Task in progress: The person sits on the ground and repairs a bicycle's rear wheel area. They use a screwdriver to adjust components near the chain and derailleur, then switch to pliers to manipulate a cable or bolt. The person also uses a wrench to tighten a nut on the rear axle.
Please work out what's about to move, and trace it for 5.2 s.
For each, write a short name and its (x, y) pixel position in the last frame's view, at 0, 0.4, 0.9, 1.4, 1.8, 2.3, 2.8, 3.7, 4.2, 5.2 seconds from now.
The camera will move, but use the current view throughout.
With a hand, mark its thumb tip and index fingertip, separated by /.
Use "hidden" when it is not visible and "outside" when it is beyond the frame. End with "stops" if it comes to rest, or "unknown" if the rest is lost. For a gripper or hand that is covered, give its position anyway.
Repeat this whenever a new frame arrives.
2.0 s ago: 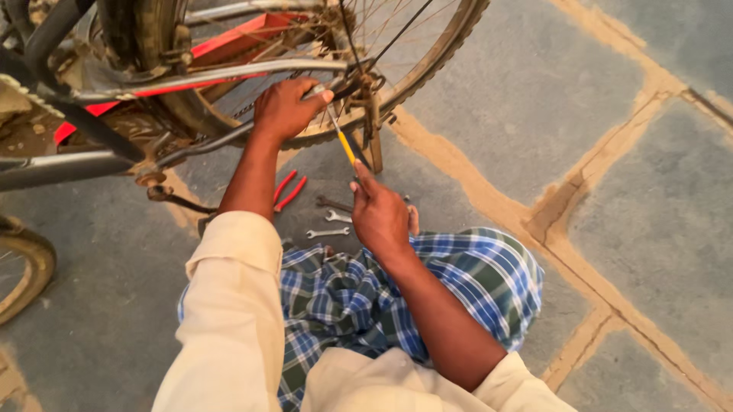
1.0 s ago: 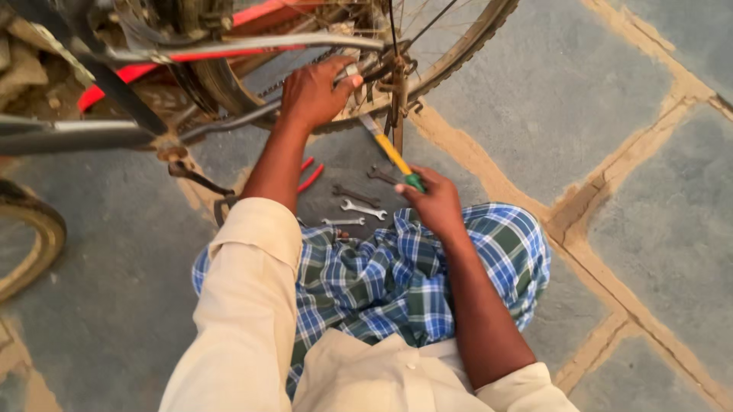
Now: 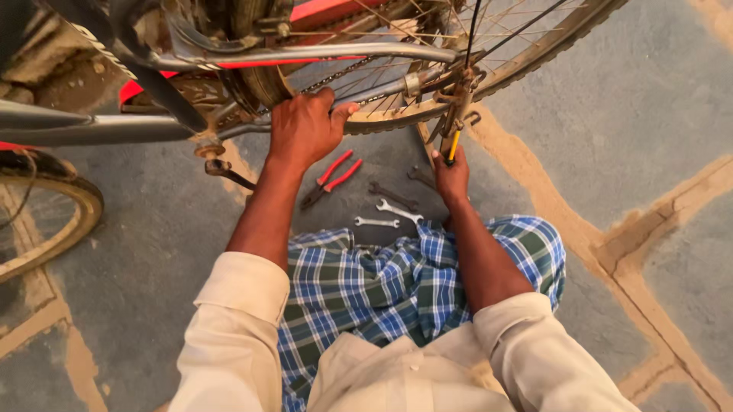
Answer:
yellow and green screwdriver: (454, 147) (454, 152) (450, 156) (448, 160) (448, 162) (445, 161) (455, 158) (442, 191) (447, 178) (439, 179)
red-handled pliers: (329, 183) (329, 183) (329, 183) (329, 183) (329, 183) (329, 183) (337, 156) (354, 179) (359, 179) (368, 194)
grey and red mountain bike: (309, 53) (303, 53) (308, 84) (293, 59) (297, 72) (291, 64) (288, 70) (294, 55) stops
left hand: (353, 105)/(327, 108) (350, 104)/(324, 108) (346, 113)/(325, 113) (338, 107)/(320, 107) (342, 116)/(318, 121) (338, 114)/(323, 107) (342, 169)/(329, 162) (398, 191)/(403, 183) (397, 198)/(398, 186) (405, 113)/(413, 79)
right hand: (435, 153)/(444, 154) (435, 158)/(443, 158) (431, 156)/(439, 159) (430, 164)/(441, 159) (430, 166)/(441, 158) (428, 166)/(438, 160) (439, 177)/(442, 158) (414, 189)/(412, 186) (430, 202)/(439, 186) (443, 221)/(450, 197)

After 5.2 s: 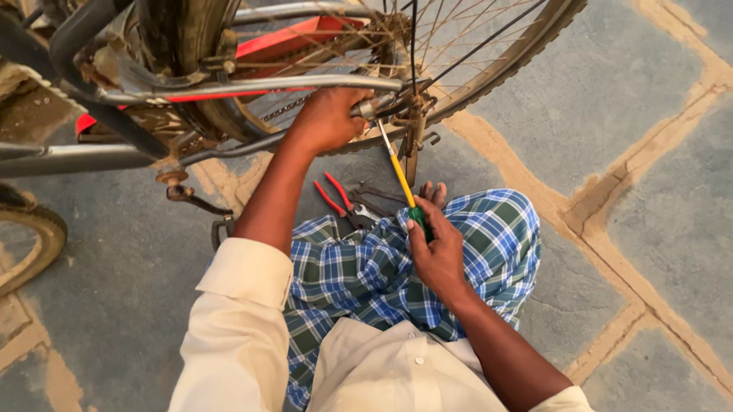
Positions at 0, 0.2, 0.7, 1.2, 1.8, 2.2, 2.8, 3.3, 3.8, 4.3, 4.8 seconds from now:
yellow and green screwdriver: (403, 183) (403, 171) (326, 139) (311, 145) (285, 133) (290, 54) (261, 13) (317, 89) (283, 35) outside (368, 82)
grey and red mountain bike: (258, 85) (257, 87) (259, 90) (259, 88) (260, 92) (275, 100) (280, 105) (263, 94) (267, 96) (273, 116) (275, 107)
left hand: (365, 126)/(368, 94) (366, 124)/(367, 95) (372, 112)/(371, 111) (366, 125)/(369, 97) (380, 125)/(368, 101) (382, 121)/(370, 98) (382, 117)/(370, 100) (366, 105)/(369, 108) (385, 133)/(370, 96) (384, 113)/(368, 101) (384, 123)/(372, 104)
right hand: (411, 222)/(415, 199) (410, 223)/(414, 200) (405, 219)/(411, 193) (404, 219)/(410, 194) (396, 221)/(401, 194) (397, 217)/(400, 194) (408, 208)/(397, 194) (397, 220)/(403, 197) (395, 219)/(399, 191) (401, 218)/(399, 197) (412, 220)/(408, 201)

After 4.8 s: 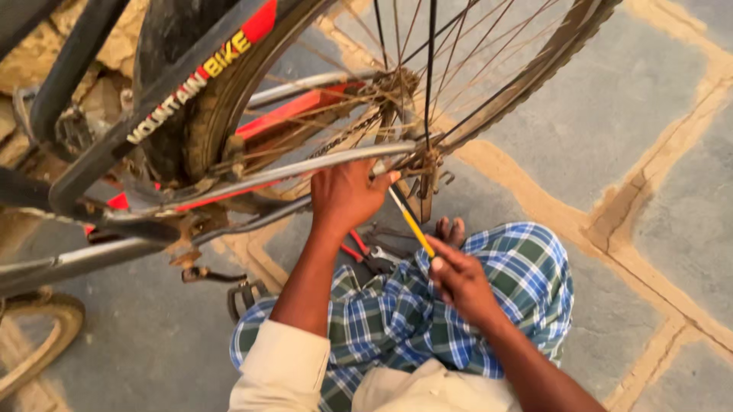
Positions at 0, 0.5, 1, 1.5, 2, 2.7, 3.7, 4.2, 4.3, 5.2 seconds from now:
yellow and green screwdriver: (417, 231) (368, 283) (366, 271) stops
dark rusty wrench: (393, 232) (393, 232) (393, 232) hidden hidden (383, 219) (454, 150) (482, 142) (471, 187) hidden
grey and red mountain bike: (281, 174) (269, 169) (267, 170) (268, 170) (269, 171) (263, 168) (263, 164) (262, 166) (261, 167) (267, 173)
left hand: (397, 177)/(380, 156) (393, 177)/(374, 156) (396, 175)/(375, 154) (397, 175)/(376, 154) (385, 160)/(376, 167) (379, 160)/(364, 173) (407, 172)/(377, 155) (407, 176)/(378, 153) (404, 177)/(375, 154) (401, 180)/(374, 157)
right hand: (437, 265)/(428, 242) (391, 246)/(385, 236) (383, 269)/(394, 260) (387, 233)/(393, 229) (403, 228)/(396, 209) (412, 231)/(408, 224) (489, 123)/(466, 123) (516, 121)/(511, 123) (504, 176)/(498, 172) (402, 232)/(403, 228)

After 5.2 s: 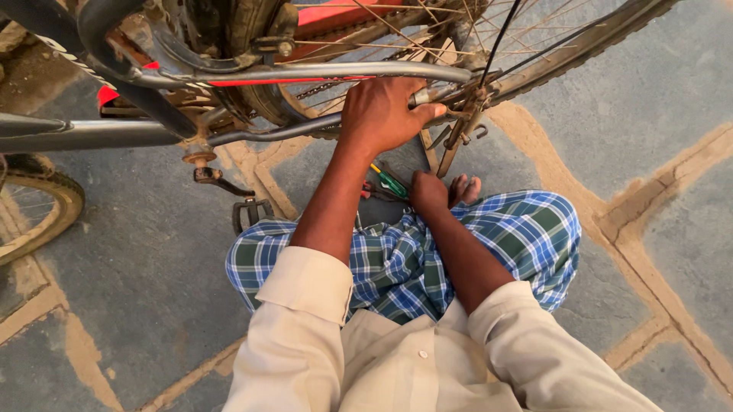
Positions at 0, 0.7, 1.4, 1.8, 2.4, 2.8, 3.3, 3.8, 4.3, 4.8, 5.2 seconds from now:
dark steel wrench: hidden (488, 172) (545, 80) (510, 80) (543, 86) (532, 89) (513, 92) (513, 87) (525, 93) (527, 88) (514, 90)
left hand: (442, 112)/(418, 84) (437, 106)/(424, 80) (438, 103)/(426, 78) (470, 103)/(429, 91) (473, 96)/(441, 81) (471, 97)/(434, 86) (472, 100)/(436, 85) (476, 101)/(439, 89) (476, 103)/(442, 82) (480, 109)/(436, 90) (482, 103)/(435, 93)
right hand: (414, 187)/(416, 185) (496, 181)/(487, 165) (562, 68)/(556, 71) (543, 47)/(550, 66) (554, 79)/(546, 76) (531, 82)/(524, 79) (505, 96)/(535, 105) (501, 101)/(533, 100) (530, 91)/(548, 103) (535, 92)/(550, 80) (544, 79)/(553, 87)

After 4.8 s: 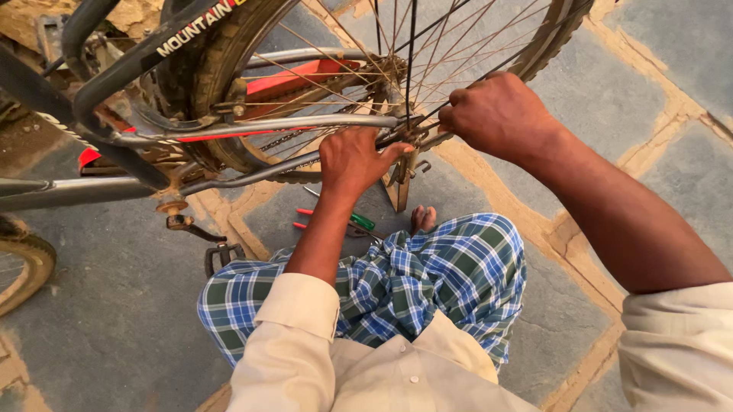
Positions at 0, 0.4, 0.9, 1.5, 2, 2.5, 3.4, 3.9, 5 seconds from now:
yellow and green screwdriver: (353, 217) (353, 217) (353, 217) (353, 217) (353, 217) (353, 217) (353, 217) (353, 217) (331, 214)
dark steel wrench: (431, 127) (409, 131) (407, 130) (405, 128) (407, 67) (436, 113) (431, 192) hidden (367, 211)
left hand: (411, 147)/(375, 135) (412, 142)/(374, 137) (411, 141)/(371, 140) (405, 141)/(370, 136) (402, 139)/(373, 134) (401, 143)/(371, 139) (385, 152)/(368, 136) (350, 166)/(336, 148) (356, 160)/(345, 136)
right hand: (449, 129)/(460, 119) (454, 119)/(462, 124) (444, 117)/(461, 127) (428, 131)/(460, 131) (424, 127)/(464, 121) (431, 132)/(456, 122) (410, 198)/(404, 200) (373, 237)/(372, 234) (367, 231)/(367, 216)

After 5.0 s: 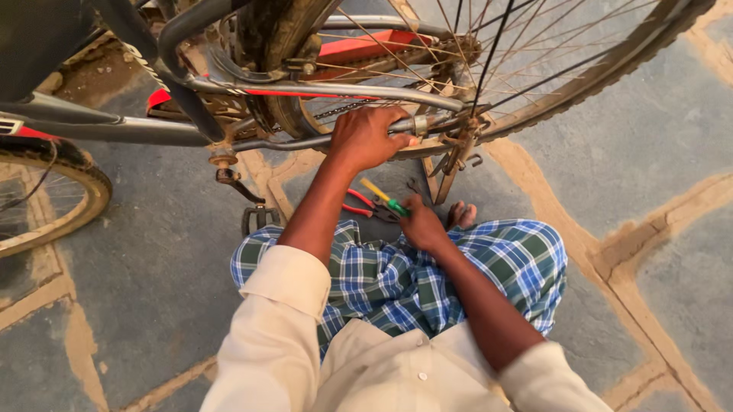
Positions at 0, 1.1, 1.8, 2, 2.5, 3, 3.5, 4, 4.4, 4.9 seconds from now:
yellow and green screwdriver: (379, 193) (439, 194) (435, 195) (434, 194) (429, 198) (427, 196) (430, 202) (420, 209) (401, 221) (398, 218)
left hand: (414, 143)/(406, 117) (425, 123)/(421, 127) (424, 122)/(419, 125) (423, 121)/(420, 123) (420, 119)/(418, 123) (421, 119)/(419, 122) (421, 148)/(421, 118) (411, 133)/(397, 116) (404, 132)/(345, 73) (381, 123)/(359, 103)
right hand: (405, 217)/(408, 203) (448, 238)/(446, 218) (439, 240)/(443, 218) (435, 240)/(446, 216) (438, 245)/(443, 222) (425, 245)/(436, 218) (438, 236)/(439, 213) (420, 240)/(425, 227) (405, 244)/(411, 237) (405, 244)/(410, 235)

